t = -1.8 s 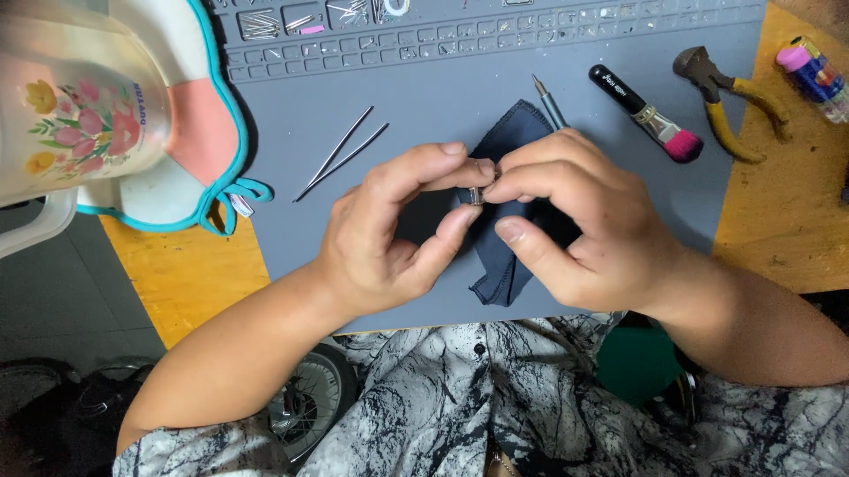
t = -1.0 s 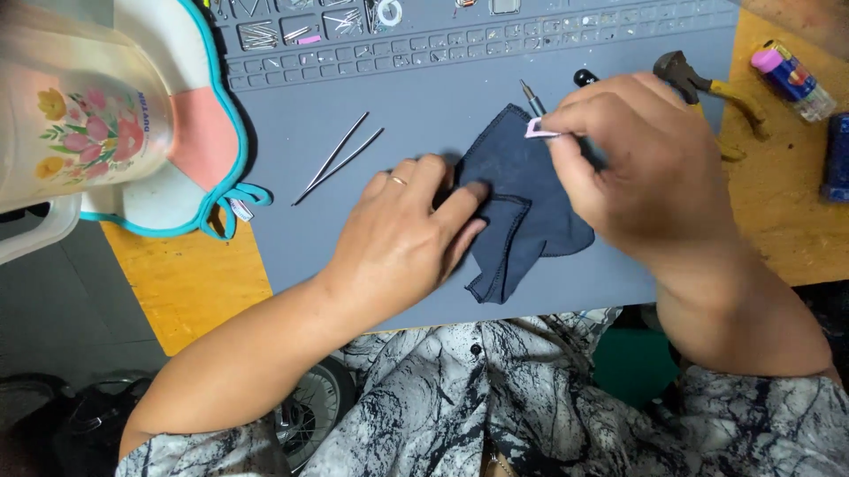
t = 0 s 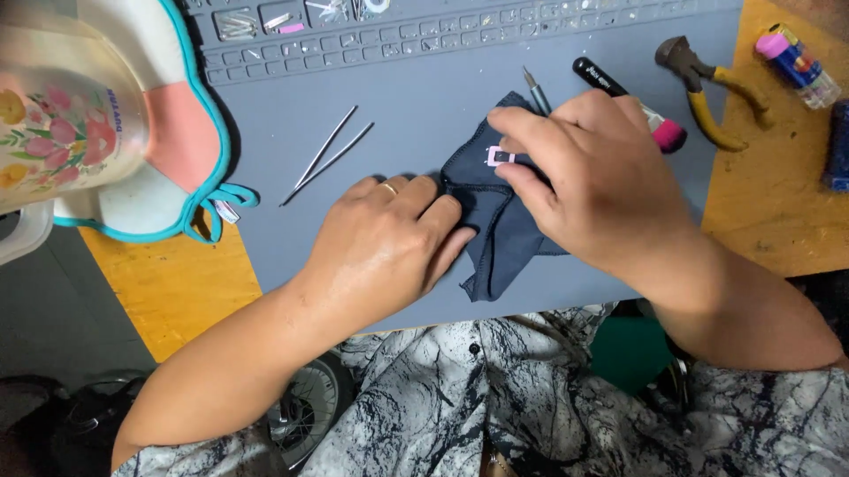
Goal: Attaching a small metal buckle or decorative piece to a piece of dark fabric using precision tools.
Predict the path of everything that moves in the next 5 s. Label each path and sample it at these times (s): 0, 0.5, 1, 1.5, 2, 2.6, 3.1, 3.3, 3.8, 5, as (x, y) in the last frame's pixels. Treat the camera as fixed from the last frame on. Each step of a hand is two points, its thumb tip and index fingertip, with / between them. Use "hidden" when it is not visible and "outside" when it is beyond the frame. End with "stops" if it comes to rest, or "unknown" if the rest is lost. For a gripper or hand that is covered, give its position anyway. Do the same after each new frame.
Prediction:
small rectangular metal buckle frame: (500, 156) (502, 163) (502, 163) (502, 163) (507, 161) (458, 133) (470, 150) (472, 152) (473, 147) (464, 158)
dark navy cloth: (501, 201) (513, 214) stops
gray precision screwdriver: (539, 97) (539, 97) (570, 178) (567, 179) (589, 155) (569, 189) (543, 195) (543, 192) (544, 193) (586, 158)
left hand: (473, 227)/(437, 225) (482, 228)/(493, 186) (488, 223)/(492, 174) (487, 225)/(492, 173) (500, 175)/(504, 146) (433, 141)/(452, 76) (451, 164)/(479, 115) (451, 164)/(479, 119) (456, 165)/(477, 112) (467, 170)/(482, 139)
right hand: (504, 166)/(498, 121) (557, 149)/(564, 119) (594, 196)/(562, 172) (587, 196)/(559, 173) (603, 158)/(569, 141) (574, 199)/(543, 162) (551, 209)/(525, 169) (554, 210)/(525, 167) (554, 210)/(524, 170) (604, 170)/(588, 165)

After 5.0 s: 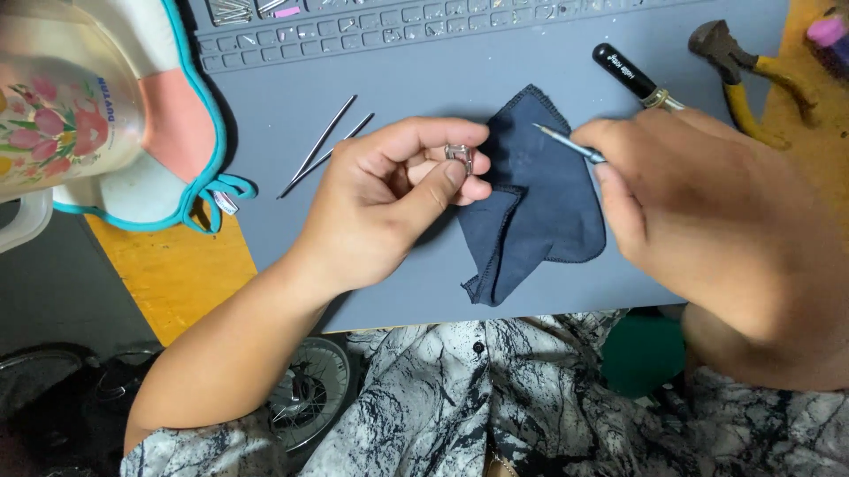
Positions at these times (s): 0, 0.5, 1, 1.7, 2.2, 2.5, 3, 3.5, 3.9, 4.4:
small rectangular metal buckle frame: (459, 158) (467, 168) (461, 173) (467, 183) (470, 180) (472, 196) (472, 197) (476, 178) (474, 178) (467, 171)
gray precision screwdriver: (594, 156) (604, 172) stops
black brush with pink bristles: (646, 90) (637, 95) (569, 213) (563, 251) (611, 250) (578, 278) (562, 263) (570, 234) (553, 276) (662, 87)
left hand: (461, 172)/(478, 137) (453, 192)/(483, 132) (456, 202)/(478, 139) (465, 210)/(488, 155) (462, 207)/(485, 151) (468, 225)/(490, 174) (472, 223)/(488, 178) (469, 205)/(483, 158) (464, 202)/(487, 148) (464, 202)/(480, 139)
right hand: (613, 170)/(597, 164) (637, 111)/(637, 62) (562, 199)/(567, 186) (545, 218)/(540, 236) (587, 217)/(587, 216) (571, 267)/(547, 248) (549, 236)/(542, 229) (564, 212)/(549, 205) (531, 252)/(519, 247) (658, 104)/(670, 40)

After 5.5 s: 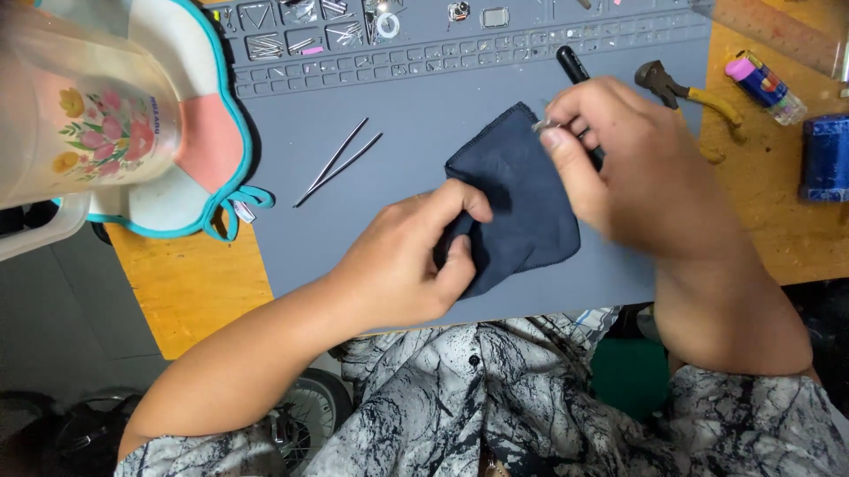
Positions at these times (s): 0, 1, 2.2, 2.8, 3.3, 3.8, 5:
small rectangular metal buckle frame: (544, 126) (481, 199) hidden (460, 202) hidden hidden hidden
dark navy cloth: (515, 201) (492, 196) (482, 219) (450, 192) (490, 203) (494, 195) (475, 184)
gray precision screwdriver: (579, 181) (579, 181) (579, 181) (579, 181) (599, 147) (582, 161) (616, 237)
left hand: (460, 246)/(478, 223) (473, 203)/(479, 191) (436, 207)/(450, 200) (438, 200)/(453, 206) (473, 197)/(475, 207) (461, 202)/(489, 182) (446, 198)/(464, 177)
right hand: (555, 137)/(555, 130) (501, 190)/(505, 197) (516, 309)/(547, 237) (469, 275)/(481, 256) (606, 157)/(614, 153) (610, 197)/(589, 176) (548, 224)/(554, 197)

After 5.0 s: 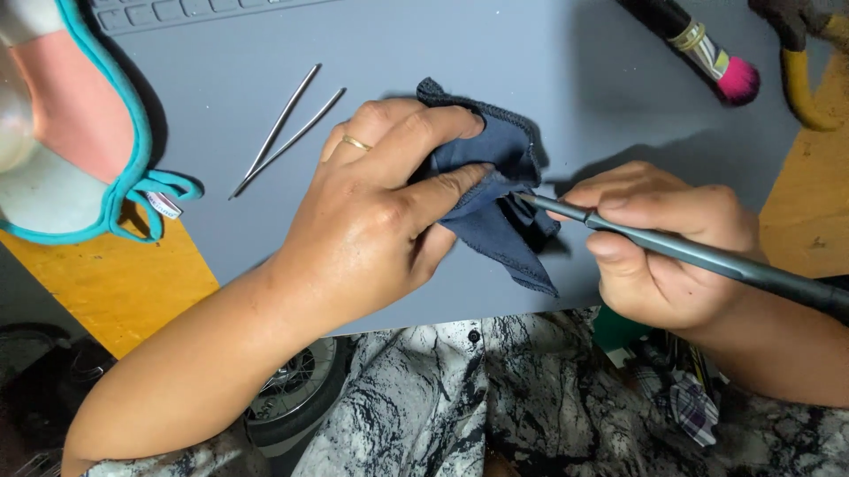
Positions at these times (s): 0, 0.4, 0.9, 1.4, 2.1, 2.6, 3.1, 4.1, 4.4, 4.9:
gray precision screwdriver: (683, 249) (678, 247) (679, 242) (678, 245) (682, 244) (681, 239) (679, 234) (667, 275) (673, 271) (669, 264)
left hand: (450, 197)/(478, 169) (453, 194)/(482, 165) (453, 198)/(481, 165) (450, 202)/(481, 167) (451, 202)/(487, 166) (458, 196)/(487, 165) (470, 188)/(487, 163) (453, 194)/(489, 167) (475, 181)/(476, 162) (474, 201)/(479, 185)
right hand: (594, 237)/(608, 198) (584, 244)/(599, 201) (580, 236)/(605, 200) (578, 235)/(599, 200) (579, 232)/(605, 202) (580, 226)/(601, 198) (580, 219)/(585, 215) (555, 234)/(578, 219) (562, 231)/(572, 210) (564, 224)/(562, 223)

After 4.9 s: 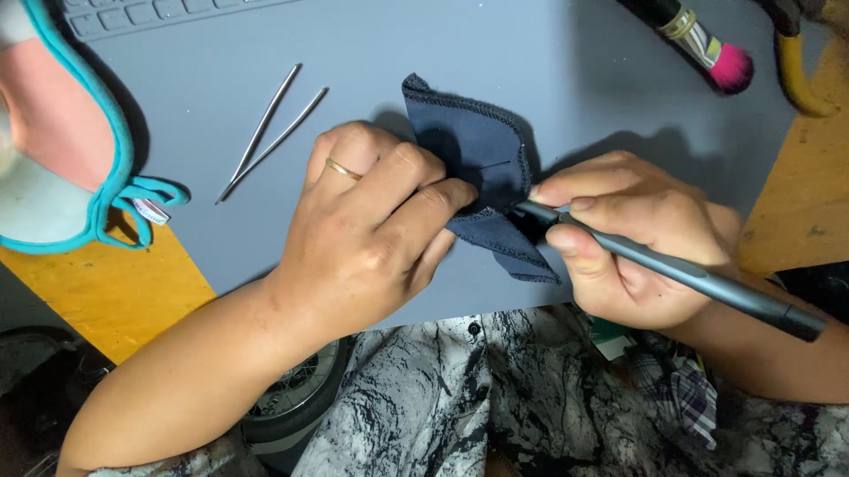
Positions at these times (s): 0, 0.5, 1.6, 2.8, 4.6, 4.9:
small rectangular metal buckle frame: hidden hidden (495, 201) hidden (482, 316) (506, 235)
dark navy cloth: (483, 180) (480, 183) (482, 192) (484, 185) (516, 344) (520, 261)
gray precision screwdriver: (663, 265) (649, 267) (648, 279) (668, 265) (603, 197) (603, 197)
left hand: (463, 204)/(468, 186) (460, 205)/(470, 187) (460, 208)/(453, 188) (431, 194)/(455, 178) (356, 291)/(376, 309) (452, 258)/(441, 266)
right hand: (556, 224)/(555, 223) (549, 227)/(556, 218) (557, 238)/(554, 247) (565, 231)/(584, 202) (312, 370)/(331, 358) (212, 441)/(200, 420)

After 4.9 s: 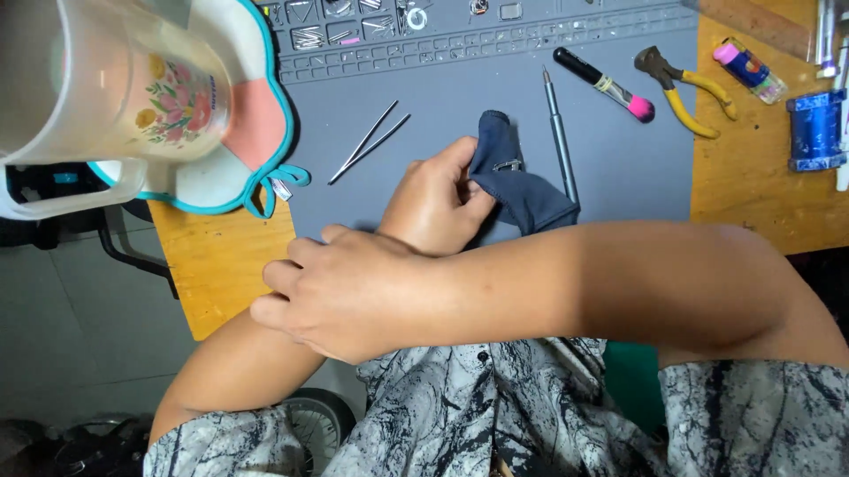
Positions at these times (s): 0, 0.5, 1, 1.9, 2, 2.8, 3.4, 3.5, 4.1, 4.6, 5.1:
small rectangular metal buckle frame: (508, 166) (499, 161) (488, 155) (462, 143) (467, 146) hidden hidden hidden hidden hidden hidden
dark navy cloth: (517, 183) (479, 145) (507, 172) (473, 167) (478, 176) (501, 187) (505, 178) (505, 183) (500, 189) (512, 196) (509, 180)
gray precision screwdriver: (558, 138) (558, 138) (558, 138) (558, 138) (558, 138) (625, 65) (696, 91) stops
black brush with pink bristles: (604, 83) (604, 83) (604, 83) (604, 83) (604, 83) (610, 39) (705, 67) stops
yellow-handled cutting pliers: (679, 85) (679, 85) (679, 85) (679, 85) (679, 85) (753, 83) (767, 87) stops
left hand: (476, 189)/(470, 188) (477, 185)/(470, 188) (487, 163)/(470, 183) (456, 148)/(465, 155) (461, 149)/(483, 143) (491, 152)/(483, 189) (487, 148)/(504, 158) (485, 138)/(498, 163) (488, 150)/(480, 195) (492, 160)/(491, 189) (479, 142)/(487, 178)
right hand: (301, 322)/(297, 302) (460, 205)/(488, 195) (517, 134)/(520, 112) (551, 117)/(569, 103) (563, 128)/(592, 100) (620, 83)/(620, 54) (536, 127)/(527, 109) (540, 123)/(520, 115) (543, 149)/(528, 125) (530, 159)/(522, 127) (530, 158)/(532, 156)

